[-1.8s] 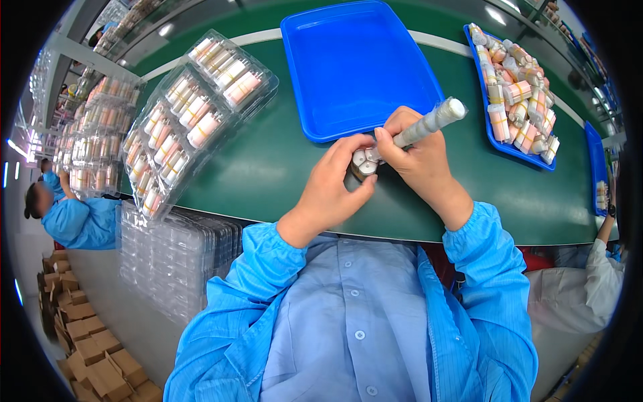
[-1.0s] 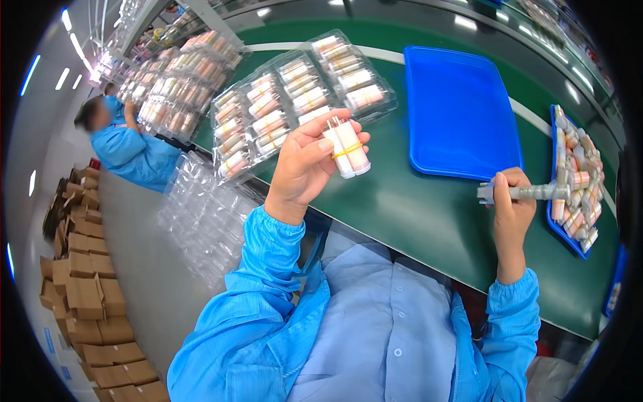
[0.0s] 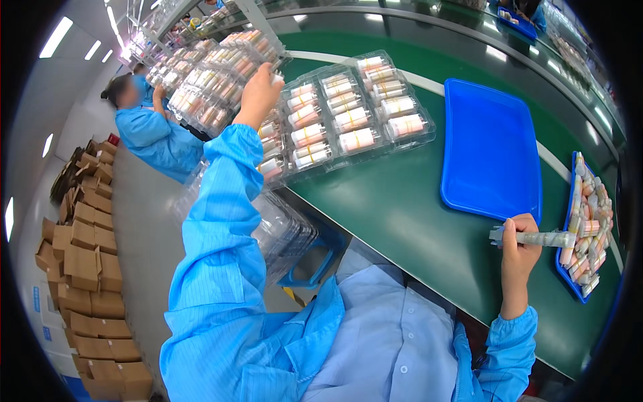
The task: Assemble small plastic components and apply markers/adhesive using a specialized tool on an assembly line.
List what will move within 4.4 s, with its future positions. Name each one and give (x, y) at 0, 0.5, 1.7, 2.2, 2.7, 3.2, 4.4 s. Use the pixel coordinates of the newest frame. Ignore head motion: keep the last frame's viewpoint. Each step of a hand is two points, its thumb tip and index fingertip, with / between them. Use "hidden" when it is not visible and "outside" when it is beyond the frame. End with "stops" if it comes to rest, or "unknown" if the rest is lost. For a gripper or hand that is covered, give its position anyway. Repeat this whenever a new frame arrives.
gray tape-wrapped hand tool: (532, 238) (525, 253) hidden hidden (607, 207) (559, 285) (576, 227)
blue tray of component bundles: (586, 227) (586, 227) (586, 227) (586, 227) (586, 227) (585, 235) (508, 148)
left hand: (283, 83)/(275, 67) (308, 85)/(301, 61) (500, 197)/(516, 179) (496, 201)/(506, 183) (498, 208)/(513, 195) (554, 197)/(566, 193) (445, 149)/(458, 131)

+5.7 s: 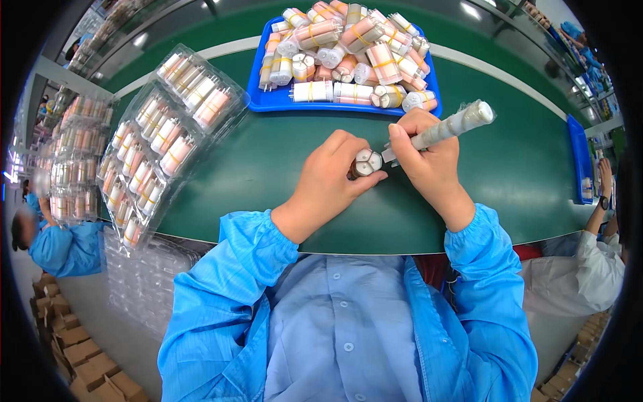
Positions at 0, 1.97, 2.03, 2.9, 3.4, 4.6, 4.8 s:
gray tape-wrapped hand tool: (440, 132) (425, 131) (433, 131) (401, 151) (403, 147) (399, 127) (403, 130)
clear plastic compartment tray: hidden hidden hidden hidden (150, 282) (141, 156) (157, 141)
rubber-banded component bundle: (366, 164) (368, 157) (368, 156) (152, 93) (136, 104) hidden hidden
left hand: (381, 175)/(369, 150) (373, 176)/(364, 139) (375, 175)/(365, 138) (152, 91)/(150, 79) (152, 265)/(147, 261) (108, 249)/(104, 236) (108, 227)/(102, 221)
right hand: (390, 129)/(399, 140) (381, 131)/(390, 139) (387, 127)/(394, 136) (367, 151)/(377, 157) (371, 151)/(382, 156) (370, 134)/(379, 141) (372, 138)/(381, 145)

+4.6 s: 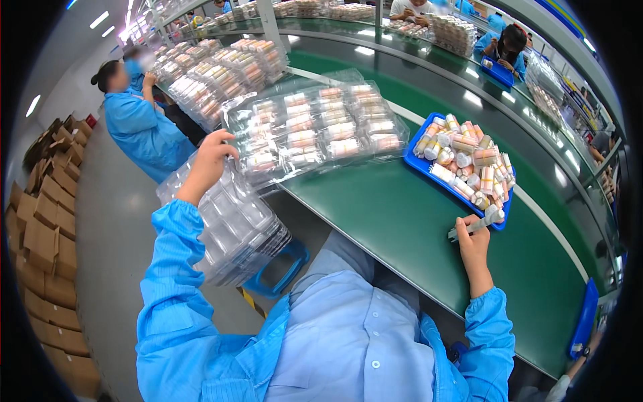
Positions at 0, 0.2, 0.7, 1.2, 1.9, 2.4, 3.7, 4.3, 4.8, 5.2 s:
gray tape-wrapped hand tool: (476, 225) (478, 228) (475, 230) (471, 226) (458, 224) (485, 228) (485, 221) (485, 213) (490, 212) (485, 210)
clear plastic compartment tray: (306, 126) (314, 128) (321, 127) stops
rubber-banded component bundle: (463, 144) (463, 144) (463, 144) (463, 144) (464, 146) (441, 214) (446, 221) (446, 216) stops
left hand: (223, 153)/(231, 143) (232, 142)/(225, 134) (242, 124)/(242, 120) (260, 101)/(257, 86) (462, 156)/(466, 139) (437, 220)/(451, 207) (447, 236)/(454, 211) (445, 230)/(462, 197) (440, 226)/(459, 198) (446, 229)/(447, 203)
right hand: (458, 220)/(460, 229) (458, 224)/(460, 232) (457, 225)/(459, 233) (453, 221)/(456, 227) (443, 224)/(448, 227) (464, 219)/(465, 225) (459, 207)/(464, 215) (460, 205)/(464, 211) stops

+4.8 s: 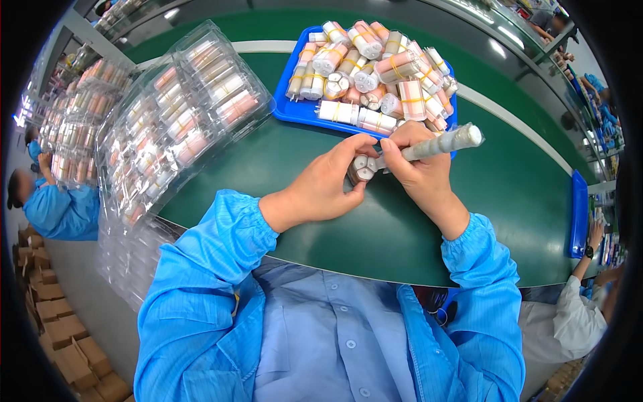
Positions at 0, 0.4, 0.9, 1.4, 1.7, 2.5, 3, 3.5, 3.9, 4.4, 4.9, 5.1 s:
gray tape-wrapped hand tool: (428, 149) (419, 146) (429, 170) (451, 150) (449, 141) (435, 142) (426, 147) (425, 142) (449, 148) (442, 143) (430, 144) (454, 146)
rubber-banded component bundle: (362, 169) (363, 166) (232, 94) (221, 98) stops
rubber-banded component bundle: (397, 66) (397, 66) (397, 66) (397, 61) (368, 164) (364, 165) (367, 168) (367, 169) (331, 147) (245, 141) (175, 141) (175, 141)
rubber-banded component bundle: (336, 85) (336, 85) (336, 85) (336, 85) (336, 85) (336, 85) (336, 85) (336, 85) (336, 85) (336, 85) (336, 84) (351, 135)
left hand: (360, 184)/(373, 139) (370, 183)/(358, 149) (227, 96)/(226, 74) (404, 79)/(400, 45) (371, 176)/(367, 124) (369, 182)/(372, 137) (368, 177)/(371, 129) (372, 186)/(375, 133) (328, 160)/(321, 126) (216, 112)/(212, 91) (346, 95)/(330, 71) (365, 146)/(347, 117)
right hand: (381, 143)/(390, 150) (381, 143)/(390, 149) (377, 158)/(390, 164) (403, 135)/(411, 144) (400, 133)/(406, 142) (386, 139)/(395, 145) (380, 145)/(390, 150) (381, 141)/(390, 146) (401, 133)/(408, 141) (397, 134)/(404, 143) (387, 138)/(396, 147) (400, 131)/(409, 142)

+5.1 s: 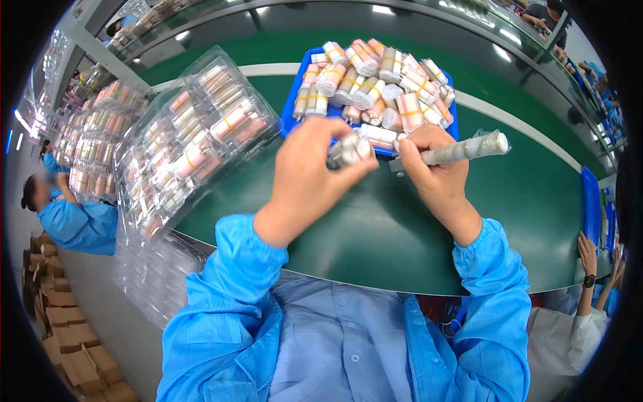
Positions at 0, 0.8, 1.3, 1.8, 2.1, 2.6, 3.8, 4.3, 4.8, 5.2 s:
gray tape-wrapped hand tool: (450, 154) (426, 164) (421, 168) (424, 163) (430, 158) (440, 157) (434, 160) (413, 172) (421, 169) (411, 175)
rubber-banded component bundle: (351, 151) (370, 189) (374, 193) (372, 192) (379, 184) (164, 181) (159, 192) stops
rubber-banded component bundle: (340, 130) (340, 130) (340, 130) (340, 130) (340, 130) (340, 130) (356, 192) (357, 198) stops
left hand: (366, 161)/(346, 134) (377, 200)/(373, 166) (372, 204)/(372, 161) (374, 210)/(376, 159) (382, 205)/(377, 167) (170, 186)/(159, 159) (365, 203)/(362, 171) (370, 211)/(360, 167) (364, 213)/(362, 169) (357, 207)/(359, 166)
right hand: (397, 144)/(407, 154) (383, 165)/(393, 171) (382, 167)/(393, 171) (383, 166)/(392, 171) (389, 158)/(396, 164) (399, 151)/(406, 160) (389, 157)/(396, 165) (367, 177)/(377, 179) (373, 171)/(383, 177) (369, 178)/(379, 181)

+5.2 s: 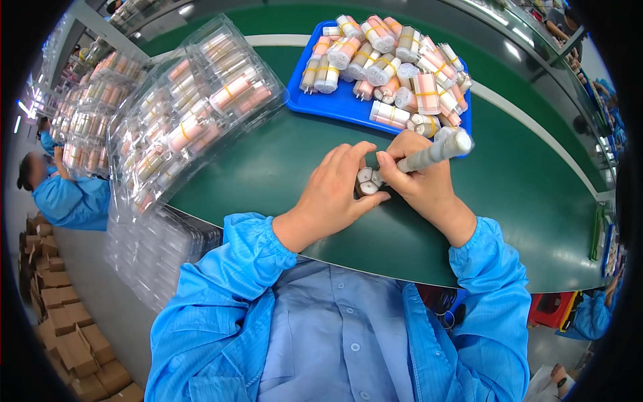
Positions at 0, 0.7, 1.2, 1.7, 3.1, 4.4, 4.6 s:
gray tape-wrapped hand tool: (424, 158) (442, 146) (406, 172) (395, 177) (423, 156) (427, 157) (433, 155)
rubber-banded component bundle: (369, 181) (368, 174) (121, 181) (126, 197) stops
rubber-banded component bundle: (327, 75) (327, 75) (327, 75) (327, 75) (364, 184) stops
left hand: (363, 187)/(369, 144) (372, 195)/(368, 156) (124, 195)/(114, 170) (271, 128)/(270, 113) (368, 199)/(363, 168) (364, 192)/(364, 144) (366, 198)/(366, 146)
right hand: (380, 157)/(390, 161) (395, 144)/(401, 149) (371, 171)/(382, 177) (365, 176)/(375, 177) (375, 160)/(385, 162) (381, 157)/(391, 163) (383, 152)/(393, 158)

